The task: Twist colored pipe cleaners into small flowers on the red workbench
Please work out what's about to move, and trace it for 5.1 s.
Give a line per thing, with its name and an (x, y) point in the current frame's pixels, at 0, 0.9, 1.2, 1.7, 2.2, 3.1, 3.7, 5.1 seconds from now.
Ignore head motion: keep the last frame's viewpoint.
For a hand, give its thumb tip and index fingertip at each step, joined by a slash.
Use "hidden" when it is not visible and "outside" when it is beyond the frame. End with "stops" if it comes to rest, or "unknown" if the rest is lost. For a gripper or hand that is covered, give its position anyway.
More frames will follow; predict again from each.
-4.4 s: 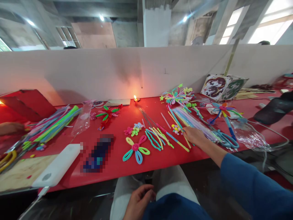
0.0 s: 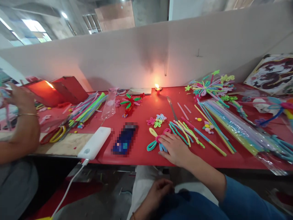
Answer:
large multicolored five-petal pipe cleaner flower: (158, 139) (163, 133) (160, 145) (169, 153) (179, 148) (186, 142) (169, 156) (171, 155)
left hand: (173, 185)/(174, 189) (147, 159)/(150, 158) (156, 150)/(159, 146) (168, 152)/(171, 152) (173, 159)/(175, 165) (171, 161)/(171, 162) (170, 159)/(170, 159) (170, 156)/(173, 153)
right hand: (159, 151)/(157, 140) (175, 128)/(174, 127) (173, 138)/(175, 136) (171, 156)/(171, 156) (182, 151)/(185, 151) (189, 144)/(193, 147) (174, 157)/(174, 156) (172, 153)/(172, 158)

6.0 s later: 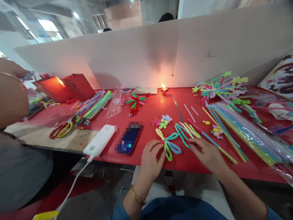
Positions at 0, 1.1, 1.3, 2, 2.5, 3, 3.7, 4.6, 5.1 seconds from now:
twisted teal pipe cleaner stem: (183, 138) (175, 145) (176, 147) (178, 156) (178, 155) (169, 164) (159, 152) (175, 147) (171, 151)
left hand: (164, 151)/(164, 145) (179, 144)/(180, 146) (177, 143)/(178, 146) (170, 141)/(175, 146) (165, 145)/(170, 145) (161, 152)/(164, 154) (163, 149)/(166, 146) (167, 140)/(171, 139) (164, 138)/(168, 142)
right hand: (190, 145)/(187, 142) (183, 158)/(185, 165) (183, 158)/(183, 164) (189, 170)/(185, 173) (191, 171)/(185, 174) (180, 181)/(173, 180) (188, 172)/(182, 167) (189, 158)/(185, 157) (183, 168)/(179, 173)

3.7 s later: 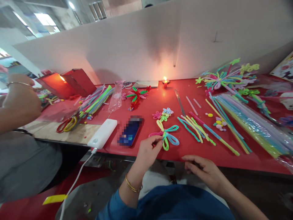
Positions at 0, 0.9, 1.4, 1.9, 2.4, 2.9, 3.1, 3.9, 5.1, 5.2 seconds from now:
twisted teal pipe cleaner stem: (157, 143) (173, 139) (170, 144) (159, 149) (156, 141) (160, 135) (165, 133) hidden hidden hidden
small light blue pipe cleaner flower: (168, 112) (168, 112) (168, 112) (168, 112) (168, 108) (180, 99) (182, 105) (176, 120) (179, 124) (180, 124)
left hand: (163, 141)/(165, 138) (165, 132)/(170, 131) (163, 130)/(167, 134) (162, 126)/(167, 132) (157, 121)/(160, 130) (160, 118)/(164, 122) (164, 117)/(169, 118) (178, 122)/(182, 126) (177, 122)/(181, 133) (178, 123)/(181, 134)
right hand: (187, 162)/(181, 158) (188, 149)/(185, 148) (182, 158)/(178, 163) (173, 112)/(170, 110) (172, 106)/(170, 107) (186, 98)/(185, 101) (189, 104)/(188, 106) (182, 127)/(176, 126) (191, 121)/(183, 125) (185, 123)/(182, 126)

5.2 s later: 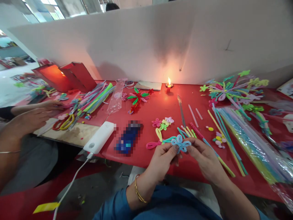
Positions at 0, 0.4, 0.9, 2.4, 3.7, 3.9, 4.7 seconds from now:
twisted teal pipe cleaner stem: hidden hidden hidden hidden (169, 155) (162, 156) (154, 145)
small light blue pipe cleaner flower: (181, 144) (180, 145) (189, 152) (180, 144) (175, 142) (169, 138) (157, 130)
short translucent glue stick: (199, 114) (199, 114) (199, 114) (199, 114) (199, 114) (196, 111) (172, 83)
left hand: (179, 144)/(181, 155) (181, 146)/(183, 155) (182, 148)/(182, 153) (182, 145)/(183, 151) (174, 145)/(176, 153) (167, 140)/(170, 148) (158, 132)/(161, 138)
right hand: (187, 145)/(182, 146) (185, 146)/(183, 144) (192, 148)/(189, 146) (185, 146)/(184, 148) (205, 114)/(201, 114) (199, 113)/(199, 114) (175, 84)/(175, 85)

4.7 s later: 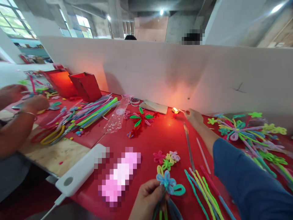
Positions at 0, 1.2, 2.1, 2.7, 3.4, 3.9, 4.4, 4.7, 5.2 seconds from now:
twisted teal pipe cleaner stem: (158, 207) hidden (161, 194) (157, 194) outside outside outside outside outside
small light blue pipe cleaner flower: (166, 182) (165, 183) (161, 179) (161, 176) (168, 181) outside outside outside outside
short translucent glue stick: (182, 111) (178, 111) (178, 111) (178, 111) (183, 216) hidden hidden hidden hidden
left hand: (167, 184)/(168, 193) (160, 180)/(165, 199) (160, 185)/(160, 189) (159, 182)/(162, 186) (165, 189)/(166, 194) outside outside outside outside
right hand: (185, 113)/(185, 114) (181, 112)/(181, 112) (179, 113)/(181, 112) (181, 113)/(180, 112) (207, 181)/(200, 181) outside outside outside outside

